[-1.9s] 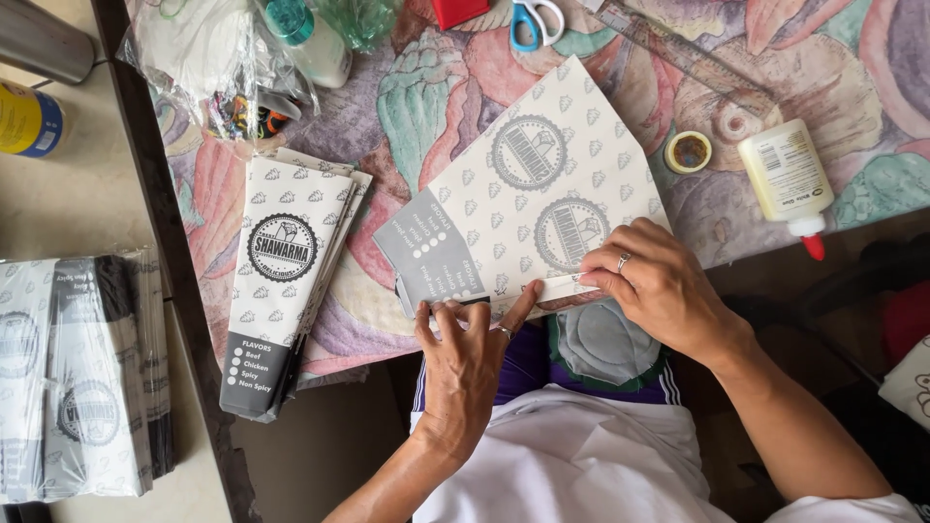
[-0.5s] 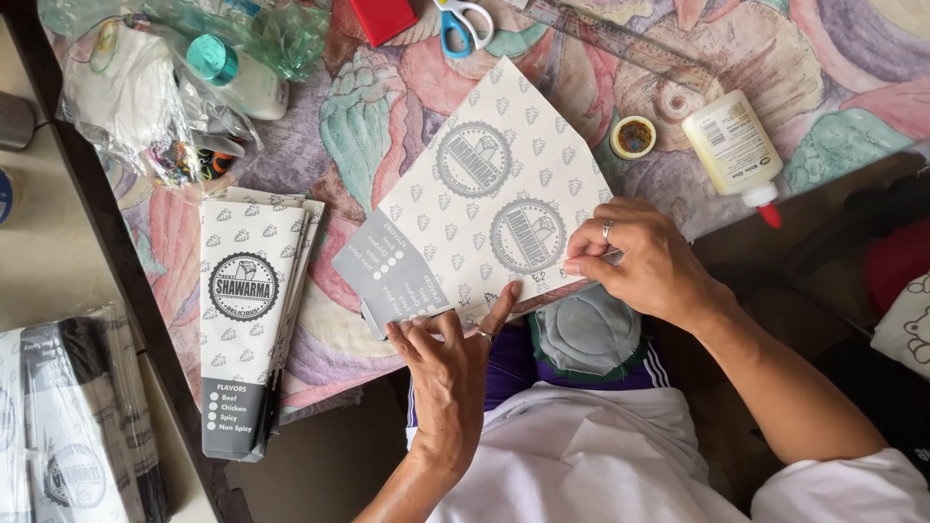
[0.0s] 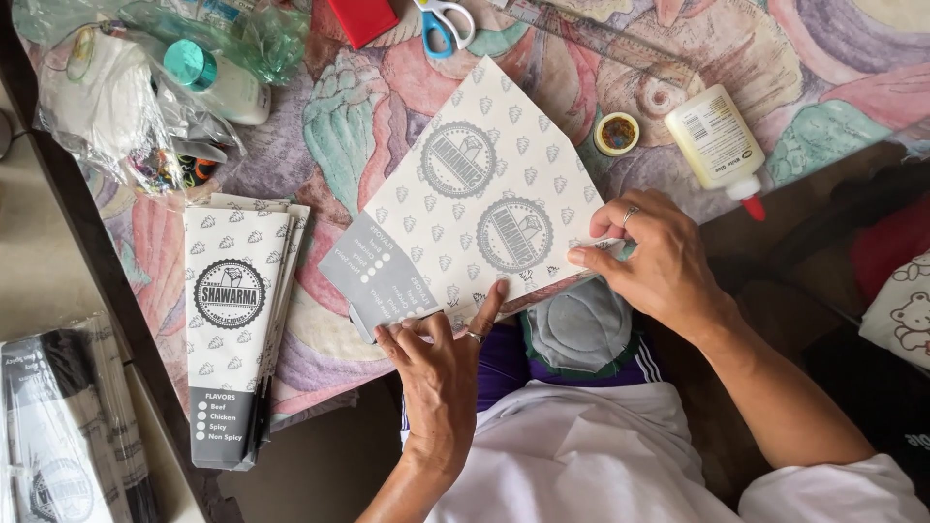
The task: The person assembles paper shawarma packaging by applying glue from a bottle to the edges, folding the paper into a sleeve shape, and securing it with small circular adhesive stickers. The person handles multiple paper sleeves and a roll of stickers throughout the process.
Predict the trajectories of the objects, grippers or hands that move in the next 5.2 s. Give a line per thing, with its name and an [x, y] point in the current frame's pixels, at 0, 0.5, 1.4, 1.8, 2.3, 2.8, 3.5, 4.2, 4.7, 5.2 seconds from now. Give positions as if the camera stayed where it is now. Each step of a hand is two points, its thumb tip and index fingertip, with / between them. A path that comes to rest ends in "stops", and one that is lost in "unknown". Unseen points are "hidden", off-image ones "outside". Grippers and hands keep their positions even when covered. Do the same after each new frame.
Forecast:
printed shawarma paper wrapper: [465, 211] [469, 213] [458, 214] [460, 218] [458, 221] [452, 212] [450, 219] stops
small yellow roll: [616, 134] [616, 134] [595, 237] [566, 266] [591, 254] [444, 311] [467, 308] hidden hidden hidden
left hand: [402, 339]/[504, 290] [406, 342]/[502, 290] [419, 339]/[498, 287] [428, 332]/[503, 286] [424, 340]/[503, 286] [446, 332]/[438, 304] [455, 327]/[422, 311] [479, 324]/[464, 315] [353, 342]/[338, 339] [328, 326]/[311, 317]
right hand: [572, 253]/[602, 240] [605, 237]/[613, 227] [599, 254]/[599, 225] [568, 284]/[566, 266] [595, 268]/[595, 253] [436, 325]/[441, 314] [469, 329]/[454, 279] [485, 306]/[474, 301] [484, 306]/[474, 300] [478, 312]/[470, 302]

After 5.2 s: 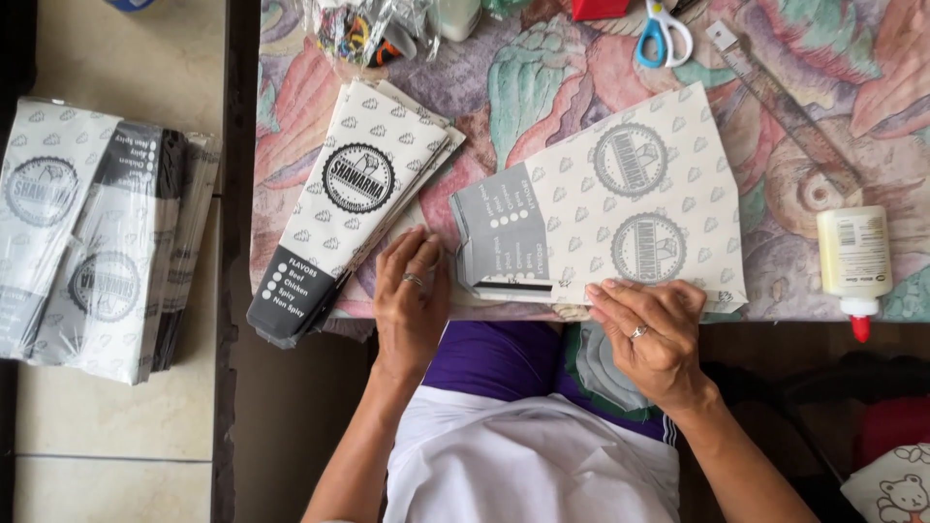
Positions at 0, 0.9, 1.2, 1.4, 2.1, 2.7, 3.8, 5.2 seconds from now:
printed shawarma paper wrapper: [603, 209] [610, 209] [609, 208] [610, 208] [609, 201] [603, 206] [615, 245] [614, 248]
left hand: [444, 254]/[439, 238] [484, 293]/[482, 305] [504, 269]/[510, 272] [547, 311]/[549, 299] [570, 307]/[554, 268] [570, 313]/[550, 267] [524, 263]/[532, 256] [520, 268]/[530, 255]
right hand: [590, 304]/[588, 292] [587, 294]/[590, 288] [589, 286]/[593, 281] [587, 282]/[593, 285] [573, 288]/[583, 270] [572, 141]/[579, 134] [582, 273]/[583, 275] [625, 283]/[622, 271]

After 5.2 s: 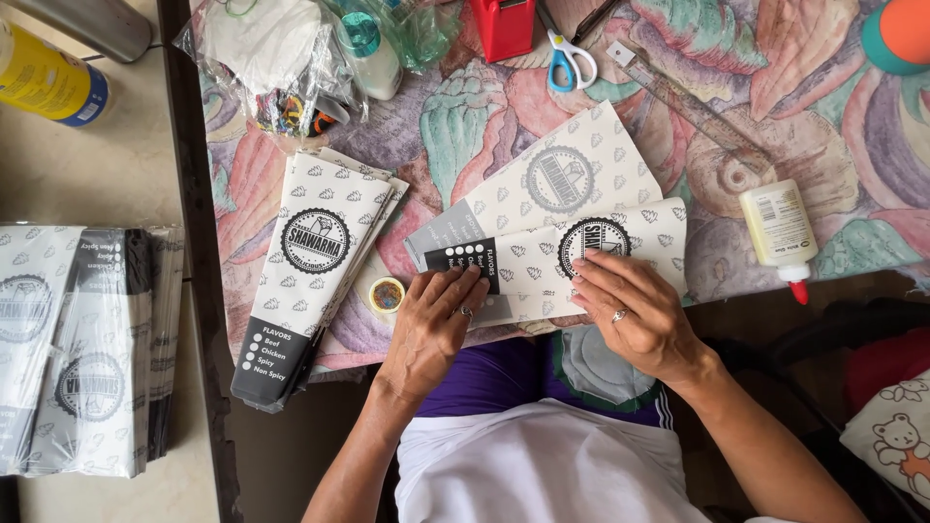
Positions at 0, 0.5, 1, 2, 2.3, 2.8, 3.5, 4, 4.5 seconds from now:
printed shawarma paper wrapper: [559, 261] [545, 247] [542, 224] [544, 222] [544, 226] [546, 226] [556, 250] [555, 259] [560, 264]
left hand: [479, 295]/[486, 281] [475, 291]/[469, 284] [529, 312]/[521, 293] [526, 311]/[520, 293] [530, 312]/[521, 293] [530, 312]/[522, 290] [527, 312]/[519, 292] [466, 301]/[474, 287] [476, 288]/[470, 287]
right hand: [576, 292]/[571, 281] [579, 236]/[576, 199] [542, 159]/[544, 133] [504, 156]/[499, 154] [499, 161]/[510, 163] [500, 156]/[510, 154] [533, 266]/[535, 270] [534, 280]/[533, 280] [535, 284]/[534, 286]

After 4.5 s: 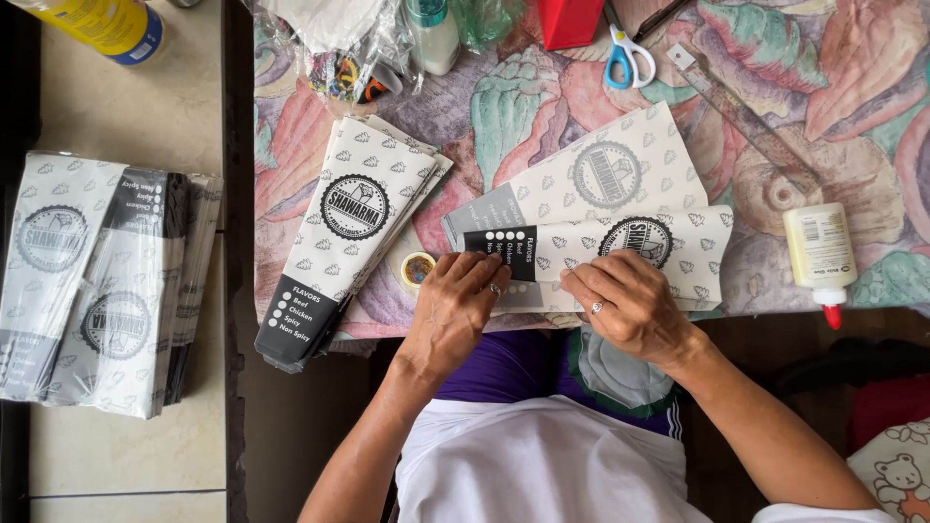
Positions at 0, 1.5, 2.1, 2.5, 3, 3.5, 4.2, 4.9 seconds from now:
small yellow roll: [418, 270] [418, 270] [418, 270] [418, 270] [418, 270] [418, 270] [399, 270] [568, 256]
left hand: [510, 276]/[504, 275] [498, 274]/[516, 268] [506, 278]/[524, 267] [521, 292]/[536, 274] [518, 301]/[530, 278] [570, 332]/[580, 283] [553, 328]/[577, 292] [539, 322]/[582, 277]
right hand: [570, 279]/[569, 281] [667, 281]/[669, 288] [667, 283]/[667, 295] [659, 291]/[653, 298] [656, 294]/[652, 297] [676, 300]/[673, 298] [408, 281]/[398, 285] [566, 264]/[559, 256]

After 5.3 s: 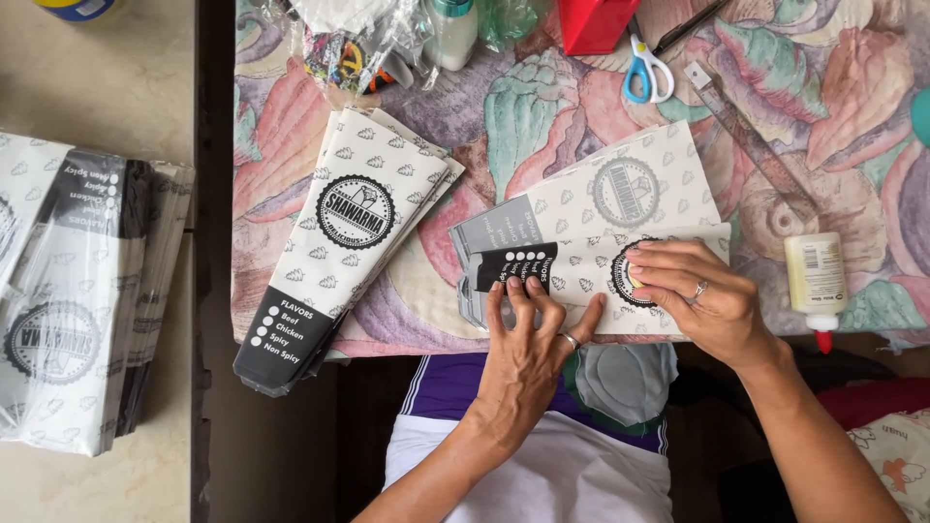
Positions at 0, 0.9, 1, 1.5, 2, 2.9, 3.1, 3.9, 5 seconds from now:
small yellow roll: [636, 275] [707, 260] [659, 311] [692, 311] [620, 269] [568, 261] [555, 254] [519, 260] [508, 274]
left hand: [549, 337]/[603, 297] [538, 336]/[600, 302] [539, 339]/[600, 304] [553, 343]/[598, 298] [578, 345]/[637, 306] [578, 344]/[636, 307] [576, 341]/[635, 307] [597, 349]/[633, 308] [593, 351]/[629, 311]
right hand: [631, 291]/[634, 276] [704, 275]/[720, 257] [644, 320]/[651, 312] [685, 325]/[693, 316] [624, 291]/[621, 272] [571, 275]/[562, 257] [556, 269]/[548, 252] [518, 283]/[507, 264] [507, 288]/[497, 273]

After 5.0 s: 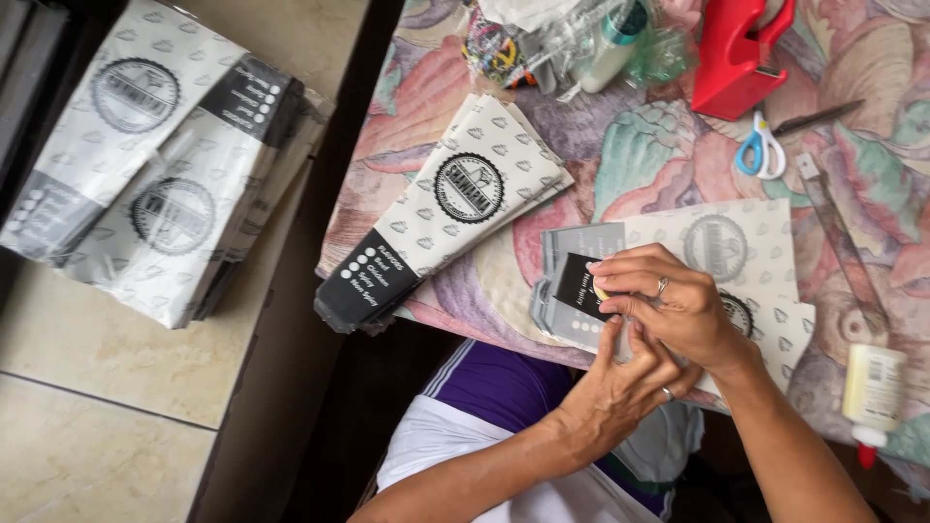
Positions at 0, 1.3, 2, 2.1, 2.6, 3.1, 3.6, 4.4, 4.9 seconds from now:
printed shawarma paper wrapper: [686, 317] [686, 328] [686, 329] [685, 333] [675, 338] [676, 334] [672, 343] [691, 317] [689, 320]
small yellow roll: [602, 289] [818, 371] [757, 399] [758, 400] [796, 415] [707, 385] [702, 385] [584, 263] [824, 325]
left hand: [647, 392]/[702, 363] [643, 383]/[707, 367] [595, 329]/[594, 334] [603, 325]/[589, 332] [595, 311]/[575, 333] [604, 315]/[575, 334] [595, 335]/[586, 344] [611, 400]/[653, 348] [619, 354]/[654, 336]
right hand: [600, 301]/[600, 284] [813, 383]/[819, 368] [748, 405]/[765, 396] [746, 408]/[763, 395] [781, 412]/[799, 405] [688, 383]/[705, 377] [690, 388]/[704, 381] [572, 277]/[581, 259] [802, 326]/[823, 313]

